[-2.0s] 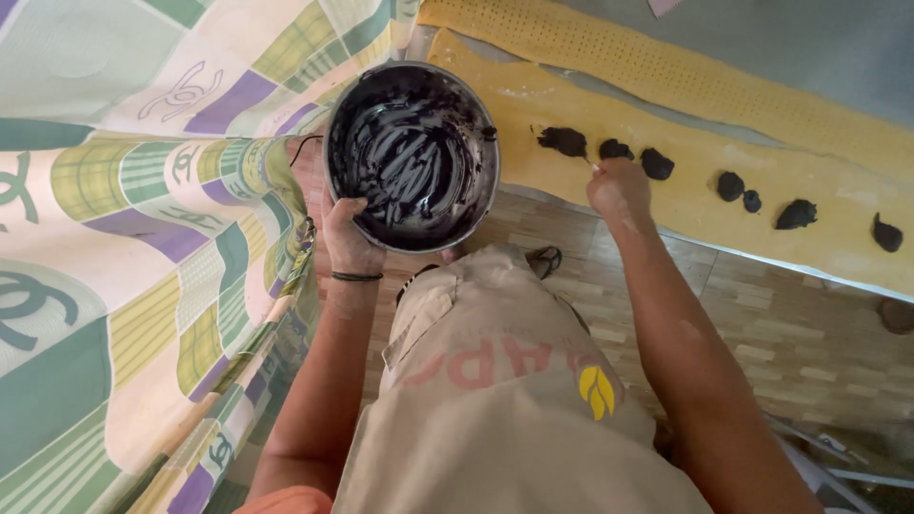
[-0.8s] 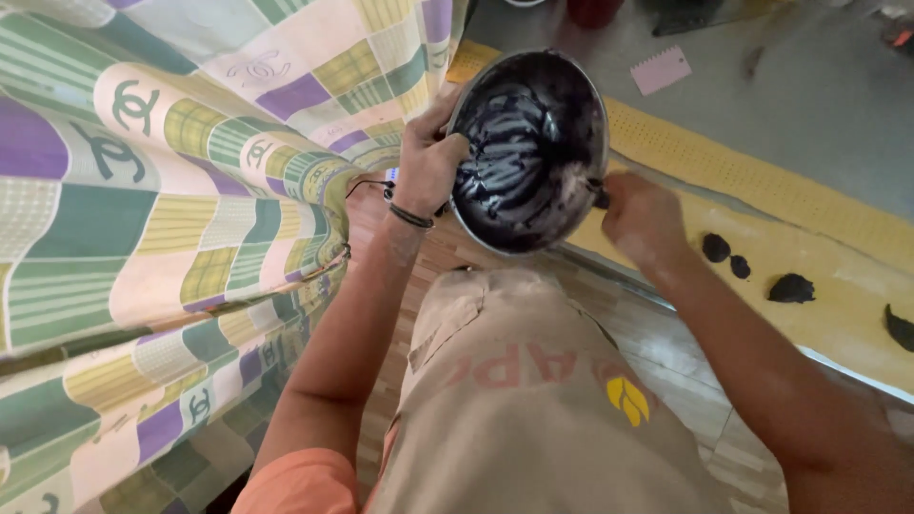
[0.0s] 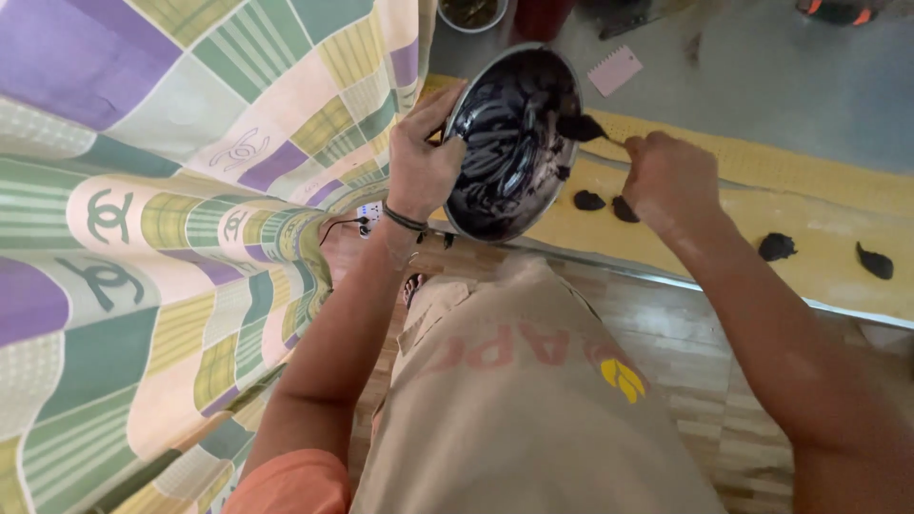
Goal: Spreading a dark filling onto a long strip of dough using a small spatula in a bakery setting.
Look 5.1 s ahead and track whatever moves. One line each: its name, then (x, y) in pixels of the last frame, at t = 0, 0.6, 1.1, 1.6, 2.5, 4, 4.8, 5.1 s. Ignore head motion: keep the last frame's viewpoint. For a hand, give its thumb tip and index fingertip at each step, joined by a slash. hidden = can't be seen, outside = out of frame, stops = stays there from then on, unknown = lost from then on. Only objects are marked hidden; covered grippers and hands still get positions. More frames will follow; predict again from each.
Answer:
metal mixing bowl: (511, 143) (504, 105) (501, 129) (509, 169) (503, 138) (529, 185) (520, 141) (514, 131)
small metal spatula: (593, 133) (552, 188) (556, 184) (556, 159) (478, 173) (573, 134) (486, 157) (530, 121)
left hand: (457, 142)/(469, 84) (438, 128)/(446, 71) (440, 162)/(411, 104) (430, 151)/(444, 123) (448, 116)/(425, 96) (478, 193)/(477, 133) (453, 138)/(441, 99) (448, 118)/(441, 77)
right hand: (648, 182)/(628, 154) (583, 229)/(574, 210) (582, 212)/(577, 203) (592, 184)/(585, 183) (519, 203)/(512, 195) (615, 140)/(604, 150) (522, 179)/(511, 172) (550, 167)/(543, 152)

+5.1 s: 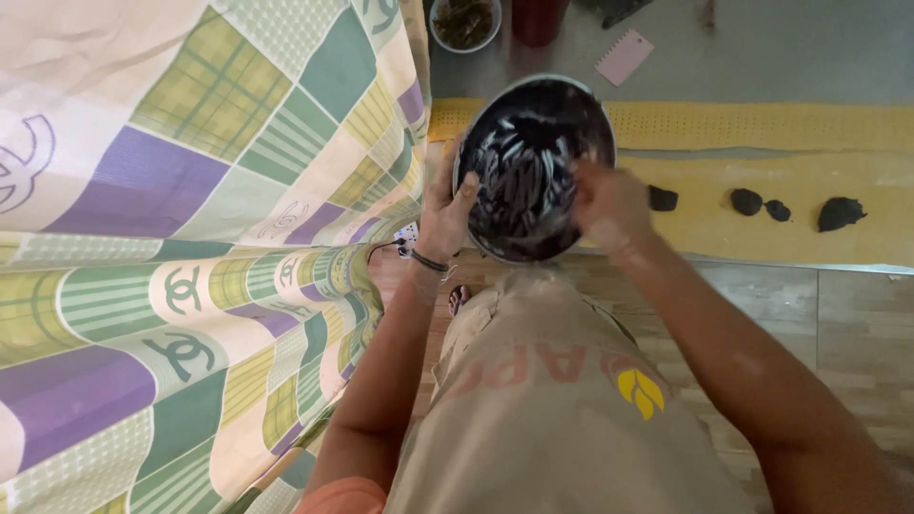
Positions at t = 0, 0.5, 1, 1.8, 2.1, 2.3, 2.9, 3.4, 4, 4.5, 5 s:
metal mixing bowl: (536, 168) (557, 192) (538, 184) (539, 187) (538, 188) (548, 193) (545, 203) (547, 208) (514, 156) (501, 153) (502, 158)
small metal spatula: (554, 148) (537, 201) (516, 215) (576, 176) (521, 219) (564, 180) (611, 168) (615, 175) (516, 229) (513, 214) (559, 150)
left hand: (469, 167)/(459, 127) (498, 186)/(485, 149) (477, 182)/(466, 144) (474, 177)/(466, 144) (481, 177)/(468, 145) (499, 183)/(487, 149) (501, 174)/(502, 138) (506, 177)/(514, 144) (462, 164)/(446, 131) (439, 160)/(424, 134) (442, 157)/(427, 130)
right hand: (580, 192)/(572, 176) (562, 223)/(555, 220) (558, 247)/(550, 237) (600, 215)/(597, 212) (562, 245)/(552, 236) (578, 215)/(575, 211) (642, 201)/(638, 175) (656, 204)/(656, 202) (551, 248)/(547, 259) (554, 232)/(548, 223) (585, 192)/(581, 181)

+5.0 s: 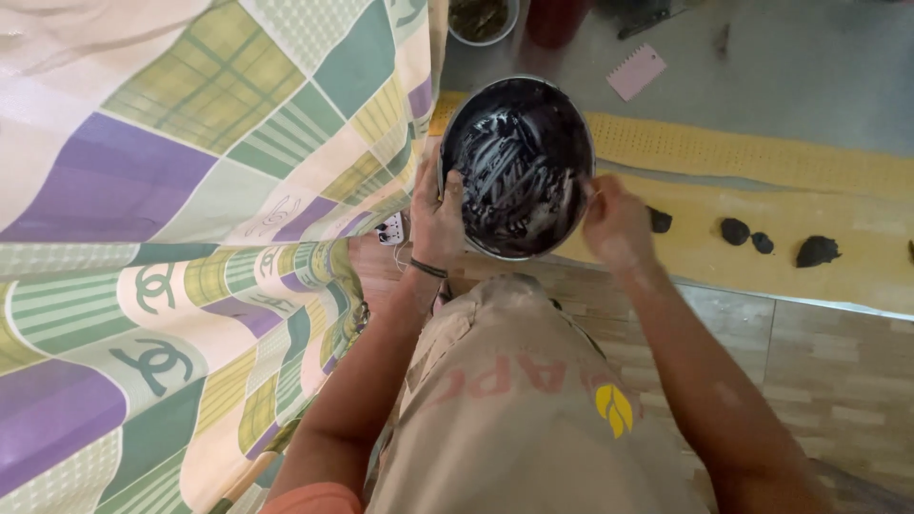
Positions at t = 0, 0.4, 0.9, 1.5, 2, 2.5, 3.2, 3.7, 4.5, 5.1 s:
metal mixing bowl: (516, 168) (529, 168) (533, 180) (519, 162) (397, 211) (381, 233) (368, 250) (366, 237) (375, 232) (367, 231)
small metal spatula: (568, 160) (579, 154) (565, 153) (505, 222) (583, 216) (560, 213) (539, 225) (648, 241) (641, 233) (603, 239)
left hand: (453, 163)/(437, 130) (464, 173)/(448, 135) (480, 174)/(470, 135) (453, 151)/(455, 126) (323, 216)/(320, 199) (306, 243)/(303, 224) (307, 250)/(302, 233) (309, 233)/(306, 215) (322, 223)/(314, 206) (312, 227)/(306, 210)
right hand: (591, 206)/(587, 194) (600, 193)/(595, 178) (587, 184)/(584, 174) (540, 243)/(531, 237) (592, 269)/(594, 244) (578, 243)/(575, 230) (536, 253)/(533, 257) (654, 270)/(647, 274) (649, 264)/(645, 269) (598, 265)/(598, 268)

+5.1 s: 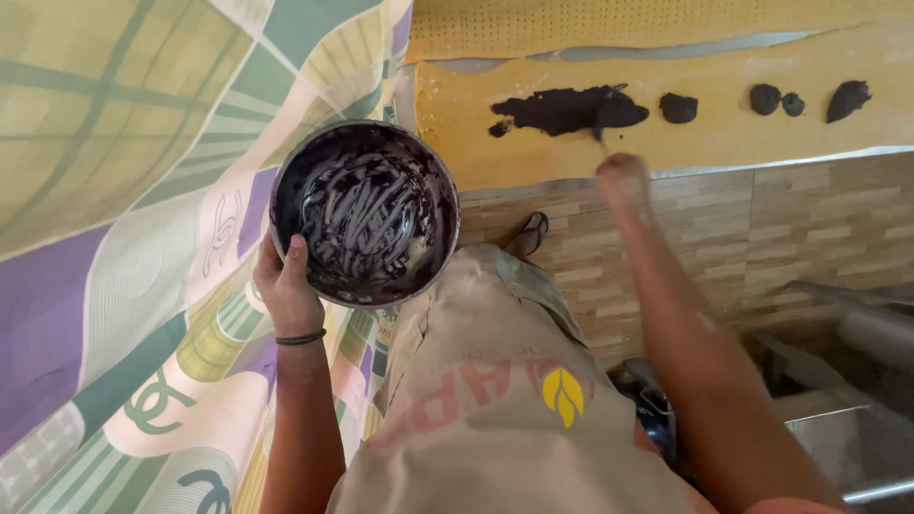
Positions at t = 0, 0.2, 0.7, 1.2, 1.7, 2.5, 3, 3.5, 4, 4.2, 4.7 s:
metal mixing bowl: (364, 213) (366, 208) (348, 201) (355, 198) (414, 182) (484, 203) (536, 170) outside outside hidden hidden
small metal spatula: (601, 127) (500, 156) (525, 134) (503, 138) (420, 169) (448, 204) (631, 166) (846, 240) (751, 236) (781, 157) (646, 135)
left hand: (299, 231)/(280, 211) (300, 224)/(284, 201) (273, 223)/(265, 202) (296, 216)/(265, 193) (362, 207)/(321, 169) (425, 222)/(395, 182) (486, 183)/(442, 164) outside outside outside (465, 241)/(455, 214)
right hand: (602, 159)/(601, 161) (517, 184)/(515, 191) (523, 175)/(518, 169) (529, 165)/(523, 170) (452, 205)/(450, 207) (488, 229)/(477, 223) (650, 198)/(644, 204) (841, 282)/(823, 280) (765, 280)/(751, 272) (789, 194)/(773, 200) (665, 170)/(653, 179)

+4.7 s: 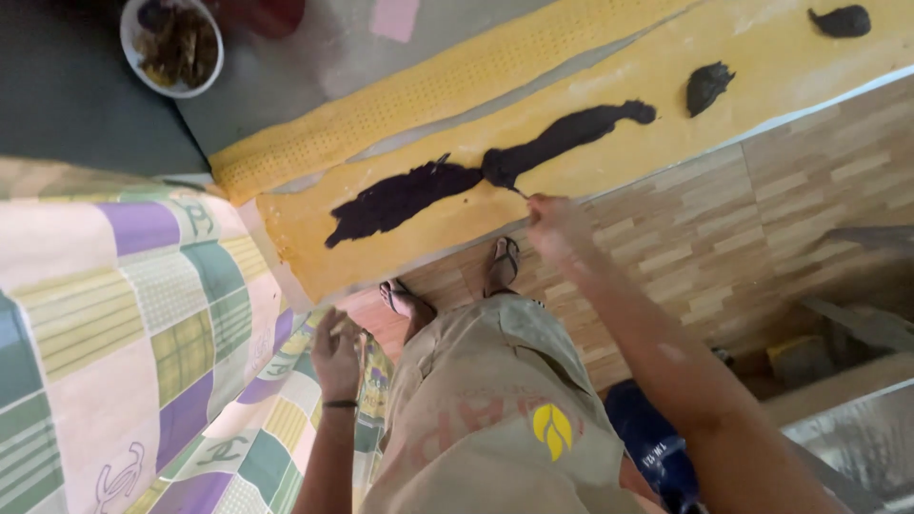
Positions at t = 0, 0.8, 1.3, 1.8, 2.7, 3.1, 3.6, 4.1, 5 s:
small metal spatula: (507, 177) (542, 157) (464, 186) (550, 140) (478, 163) (423, 193) (379, 205) (364, 214) (318, 236)
left hand: (347, 333)/(332, 310) (290, 352)/(282, 332) (332, 349)/(328, 323) (344, 357)/(337, 337) (318, 371)/(312, 354) (310, 367)/(306, 346) (233, 324)/(203, 299) (183, 343)/(146, 319) (188, 341)/(178, 319)
right hand: (536, 207)/(532, 216) (575, 179)/(580, 190) (488, 223)/(494, 228) (577, 164)/(582, 158) (503, 199)/(501, 196) (457, 218)/(450, 219) (412, 232)/(411, 232) (388, 241)/(383, 248) (347, 257)/(357, 263)

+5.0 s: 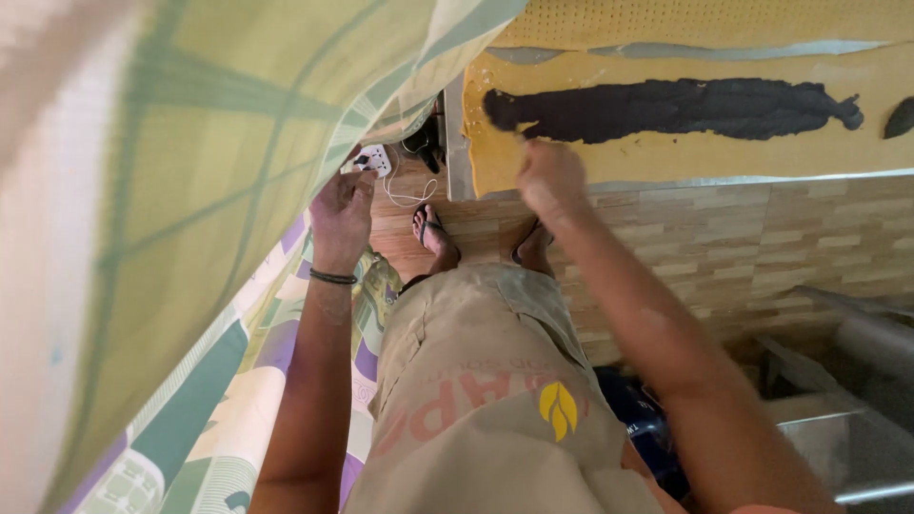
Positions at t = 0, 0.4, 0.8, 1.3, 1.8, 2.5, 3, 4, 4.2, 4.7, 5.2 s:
small metal spatula: (506, 121) (595, 117) (657, 124) (490, 162) (474, 155) (499, 168) (475, 170) (484, 134) (491, 118) (515, 137) (750, 190)
left hand: (368, 182)/(358, 153) (369, 188)/(356, 151) (363, 188)/(348, 149) (369, 191)/(359, 149) (368, 191)/(357, 155) (375, 197)/(370, 166) (391, 199)/(382, 159) (444, 153)/(446, 125) (447, 151)/(451, 122) (465, 188)/(447, 152) (396, 211)/(381, 190)
right hand: (532, 155)/(530, 166) (592, 151)/(582, 162) (657, 153)/(654, 146) (523, 196)/(518, 193) (517, 193)/(506, 181) (531, 206)/(524, 195) (501, 208)/(494, 203) (502, 165)/(495, 170) (508, 162)/(504, 159) (534, 169)/(536, 174) (766, 221)/(762, 210)

